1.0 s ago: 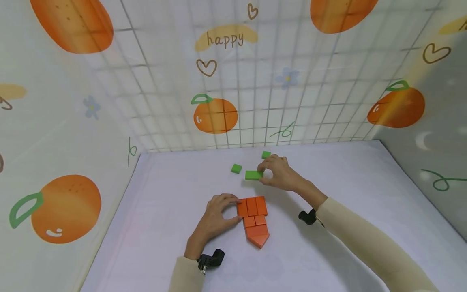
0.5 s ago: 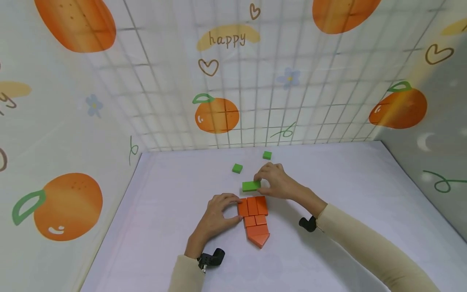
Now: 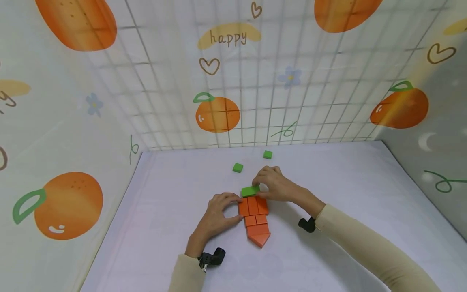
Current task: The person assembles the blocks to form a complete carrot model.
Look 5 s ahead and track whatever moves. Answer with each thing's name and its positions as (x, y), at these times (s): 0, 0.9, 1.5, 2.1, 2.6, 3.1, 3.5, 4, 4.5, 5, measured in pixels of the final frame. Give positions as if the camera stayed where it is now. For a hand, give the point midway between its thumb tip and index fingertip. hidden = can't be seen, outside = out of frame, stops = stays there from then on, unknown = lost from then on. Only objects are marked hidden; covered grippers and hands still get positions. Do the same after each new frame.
small green square block: (238, 167) (238, 167) (238, 167) (238, 167) (236, 167) (239, 166) (239, 171) (239, 175) (238, 180) (238, 184)
right hand: (254, 191) (255, 190) (247, 171) (240, 165) (237, 168) (239, 168) (239, 171) (239, 176) (239, 180) (238, 184)

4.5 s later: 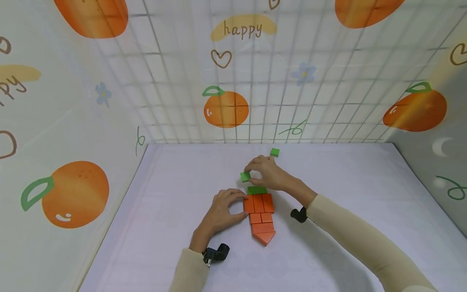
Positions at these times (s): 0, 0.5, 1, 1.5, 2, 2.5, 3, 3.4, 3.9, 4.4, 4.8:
small green square block: (274, 152) (274, 152) (274, 152) (274, 152) (274, 152) (274, 152) (274, 152) (275, 152) (276, 153) (276, 155) (274, 163)
right hand: (246, 178) (245, 181) (245, 182) (252, 176) (263, 164) (273, 156) (277, 152) (275, 152) (276, 154) (276, 156) (274, 164)

